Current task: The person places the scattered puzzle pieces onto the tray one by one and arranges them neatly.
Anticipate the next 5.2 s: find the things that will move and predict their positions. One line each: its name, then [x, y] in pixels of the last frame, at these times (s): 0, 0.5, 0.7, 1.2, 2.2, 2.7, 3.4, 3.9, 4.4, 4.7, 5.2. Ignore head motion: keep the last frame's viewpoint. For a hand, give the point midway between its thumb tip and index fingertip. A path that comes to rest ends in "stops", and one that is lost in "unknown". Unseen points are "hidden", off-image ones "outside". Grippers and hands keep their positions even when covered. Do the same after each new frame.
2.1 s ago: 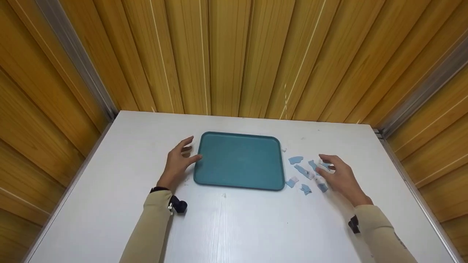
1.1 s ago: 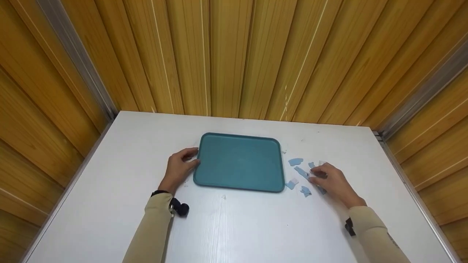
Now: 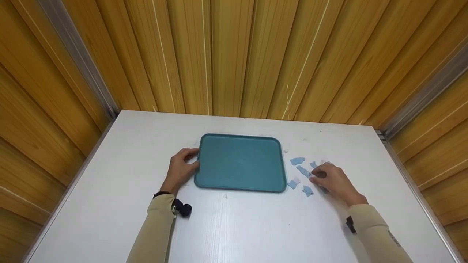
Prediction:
long light blue paper piece with marked white end: [304, 172] [305, 170] [306, 168] [292, 165] [255, 167] [239, 170] [224, 174] [216, 177] [210, 178] stops
right hand: [315, 179] [316, 176] [315, 174] [302, 171] [264, 173] [249, 174] [234, 178] [226, 180] [220, 181] stops

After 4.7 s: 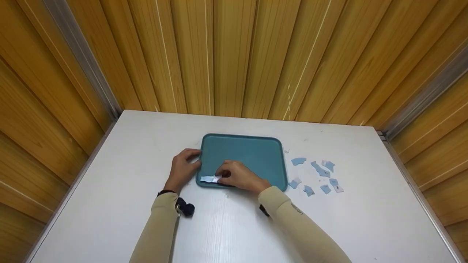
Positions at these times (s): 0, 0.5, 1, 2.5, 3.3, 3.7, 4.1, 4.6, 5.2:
right hand: [220, 181] [220, 181] [224, 181] [283, 170] [298, 178] [301, 181] stops

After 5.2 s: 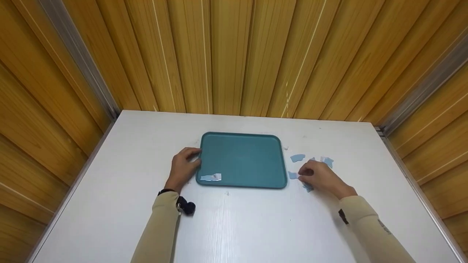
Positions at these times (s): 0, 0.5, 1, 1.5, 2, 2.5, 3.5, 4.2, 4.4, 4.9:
short blue and pink paper piece: [294, 175] [293, 173] [293, 170] [285, 169] [272, 170] [258, 172] [238, 174] [230, 177] stops
right hand: [303, 179] [303, 178] [301, 174] [293, 174] [280, 174] [265, 176] [245, 179] [237, 180] stops

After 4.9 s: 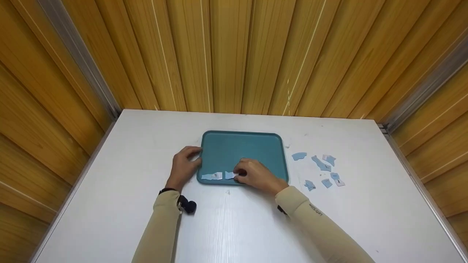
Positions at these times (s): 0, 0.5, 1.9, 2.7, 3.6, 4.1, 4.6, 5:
right hand: [237, 178] [238, 179] [272, 162] [296, 155] [306, 156] stops

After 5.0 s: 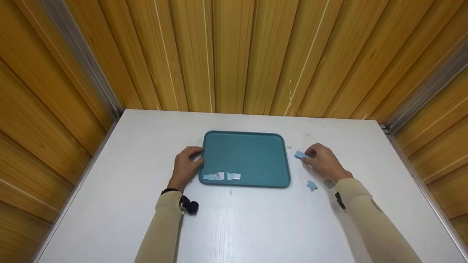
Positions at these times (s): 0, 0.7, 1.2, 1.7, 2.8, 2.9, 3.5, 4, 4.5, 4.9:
curved plain light blue paper piece: [301, 155] [289, 152] [273, 159] [261, 167] [249, 177] stops
right hand: [308, 159] [295, 157] [279, 165] [267, 172] [254, 181] [255, 181] [258, 177] [267, 172] [278, 170] [287, 169]

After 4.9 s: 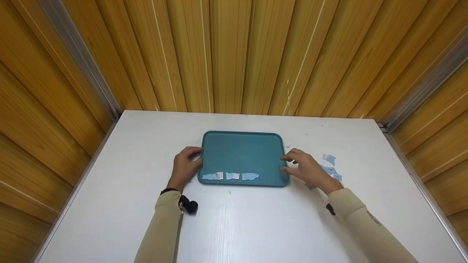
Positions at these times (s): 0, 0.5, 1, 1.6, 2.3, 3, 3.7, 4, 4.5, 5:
small jagged light blue paper piece: [309, 186] [309, 186] [309, 186] [310, 183] [309, 182] [307, 179] [297, 171] [290, 170] [280, 170] [272, 172]
right hand: [285, 168] [297, 170] [307, 176] [314, 187] [315, 186] [315, 183] [303, 176] [296, 174] [286, 174] [278, 177]

